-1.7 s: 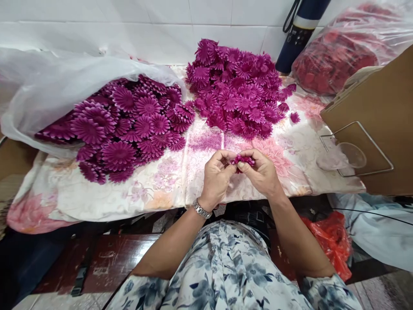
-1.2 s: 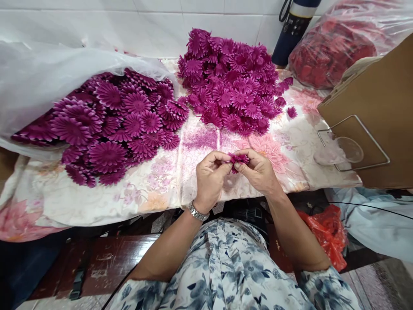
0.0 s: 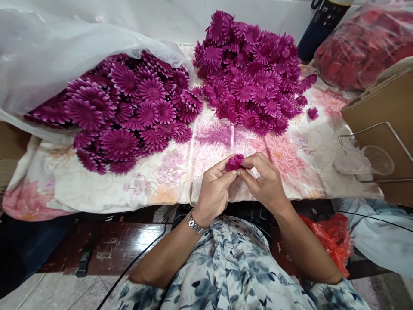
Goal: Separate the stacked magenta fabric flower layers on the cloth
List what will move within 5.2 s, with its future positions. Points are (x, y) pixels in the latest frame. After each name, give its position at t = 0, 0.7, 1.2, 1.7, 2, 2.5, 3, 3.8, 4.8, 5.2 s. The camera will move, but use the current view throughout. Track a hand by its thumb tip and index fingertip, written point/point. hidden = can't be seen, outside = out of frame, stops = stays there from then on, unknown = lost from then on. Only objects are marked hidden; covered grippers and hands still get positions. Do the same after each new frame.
stack of magenta fabric flower layers: (236, 163) (234, 165) (242, 167) (245, 167) (233, 162) (226, 160) (227, 171) stops
magenta fabric flower layer: hidden hidden hidden hidden hidden hidden hidden hidden (248, 143) (235, 151)
left hand: (242, 171)/(241, 157) (236, 162)/(231, 157) (244, 161)/(239, 159) (244, 163)/(241, 160) (237, 160)/(237, 159) (223, 158)/(226, 153) (227, 164)/(231, 158) (222, 170)/(225, 157) (224, 167)/(224, 154) (229, 167)/(231, 157)
right hand: (239, 168)/(239, 169) (257, 173)/(254, 163) (344, 164)/(350, 160) (350, 168)/(352, 158) (233, 188)/(229, 168) (226, 194)/(221, 171) (230, 173)/(228, 169) (225, 173)/(230, 173) (249, 148)/(251, 139) (228, 166)/(227, 167)

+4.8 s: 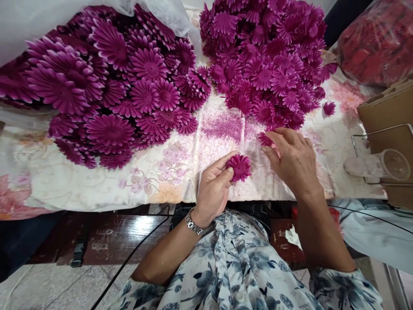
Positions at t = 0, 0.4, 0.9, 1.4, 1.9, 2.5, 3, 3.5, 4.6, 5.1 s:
magenta fabric flower layer: (265, 139) (252, 148) stops
left hand: (240, 166)/(239, 151) (246, 167)/(248, 155) (245, 166)/(247, 155) (240, 163)/(244, 154) (241, 166)/(243, 155) (239, 165)/(241, 155) (236, 164)/(240, 155) (236, 165)/(244, 153) (232, 155)/(227, 172) (242, 160)/(238, 165)
right hand: (265, 145)/(267, 135) (243, 165)/(241, 165) (243, 167)/(238, 167) (244, 166)/(244, 158) (244, 164)/(241, 166) (247, 165)/(248, 157) (246, 166)/(244, 170) (241, 169)/(244, 163) (246, 180)/(240, 178) (255, 180)/(252, 175)

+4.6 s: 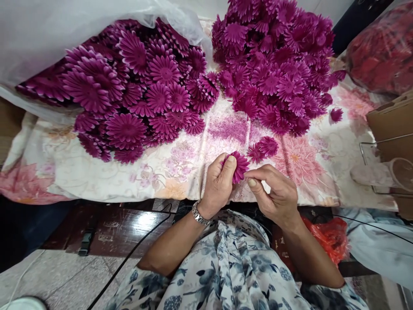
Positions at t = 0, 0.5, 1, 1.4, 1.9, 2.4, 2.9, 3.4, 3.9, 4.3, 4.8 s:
left hand: (236, 156)/(231, 172) (246, 161)/(241, 166) (239, 158)/(241, 165) (237, 158)/(237, 159) (238, 163)/(240, 176) (241, 160)/(237, 176) (239, 160)/(233, 176) (240, 166)/(238, 181) (237, 163)/(233, 180) (234, 164)/(232, 179) (238, 168)/(234, 183)
right hand: (249, 180)/(243, 178) (257, 180)/(254, 176) (243, 169)/(242, 171) (265, 153)/(265, 153) (244, 165)/(245, 169) (245, 165)/(248, 162) (271, 146)/(269, 146) (244, 165)/(244, 169) (249, 162)/(251, 164) (271, 147)/(272, 151) (243, 166)/(244, 171)

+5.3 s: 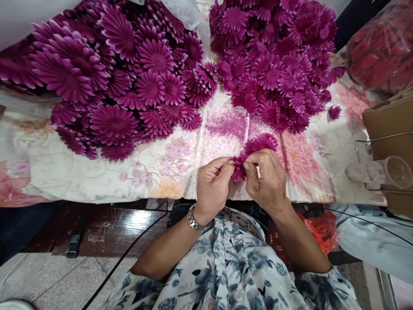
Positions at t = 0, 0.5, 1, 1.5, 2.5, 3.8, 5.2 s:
stack of magenta fabric flower layers: (239, 167) (231, 156) (239, 163) (239, 163) (242, 165) (241, 170) (235, 174)
left hand: (234, 162)/(233, 177) (230, 152)/(225, 167) (238, 162)/(239, 170) (239, 161)/(236, 165) (238, 168)/(238, 160) (241, 170)/(237, 158) (235, 163)/(230, 172)
right hand: (247, 162)/(246, 168) (275, 145)/(273, 137) (244, 161)/(242, 166) (250, 160)/(247, 165) (241, 167)/(243, 170) (239, 166)/(242, 169) (280, 144)/(280, 152)

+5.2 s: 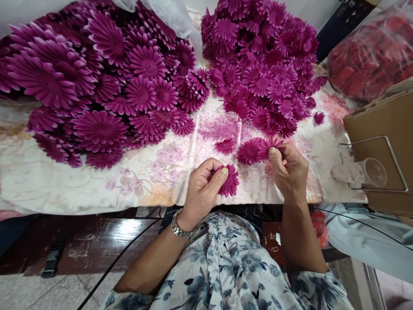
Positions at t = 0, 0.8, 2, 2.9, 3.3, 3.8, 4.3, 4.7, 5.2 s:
stack of magenta fabric flower layers: (228, 180) (238, 179) (234, 179) (243, 173) (240, 174) (242, 174) (264, 160) (257, 164) (252, 172)
left hand: (227, 169)/(223, 178) (237, 170)/(233, 175) (231, 176)/(229, 179) (236, 176)/(236, 168) (235, 175)/(233, 177) (239, 176)/(235, 181) (237, 169)/(229, 170) (230, 165)/(234, 152) (244, 175)/(244, 181)
right hand: (270, 149)/(270, 157) (265, 160)/(270, 145) (256, 168)/(247, 150) (240, 173)/(244, 177) (241, 174)/(239, 174) (243, 170)/(246, 184) (265, 162)/(267, 167) (258, 161)/(264, 176) (247, 171)/(254, 183)

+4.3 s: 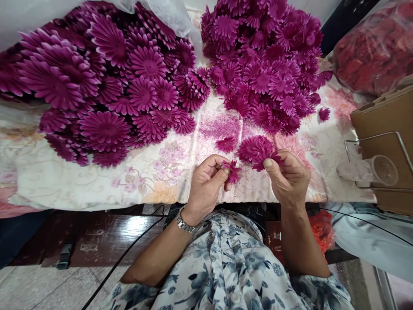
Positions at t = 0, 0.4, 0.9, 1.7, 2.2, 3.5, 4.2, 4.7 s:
stack of magenta fabric flower layers: (265, 158) (258, 162) (252, 170) (244, 167) (264, 157) (246, 167) (284, 168) (235, 154)
left hand: (238, 167)/(229, 168) (231, 163)/(234, 150) (244, 173)/(244, 179) (240, 168)/(236, 172) (237, 168)/(229, 171) (239, 179)/(243, 182) (228, 161)/(227, 168) (216, 157)/(224, 148)
right hand: (266, 160)/(268, 164) (259, 158)/(265, 174) (247, 168)/(255, 180) (250, 177)/(243, 170) (262, 164)/(262, 164) (246, 174)/(246, 174) (263, 167)/(271, 175) (225, 170)/(231, 132)

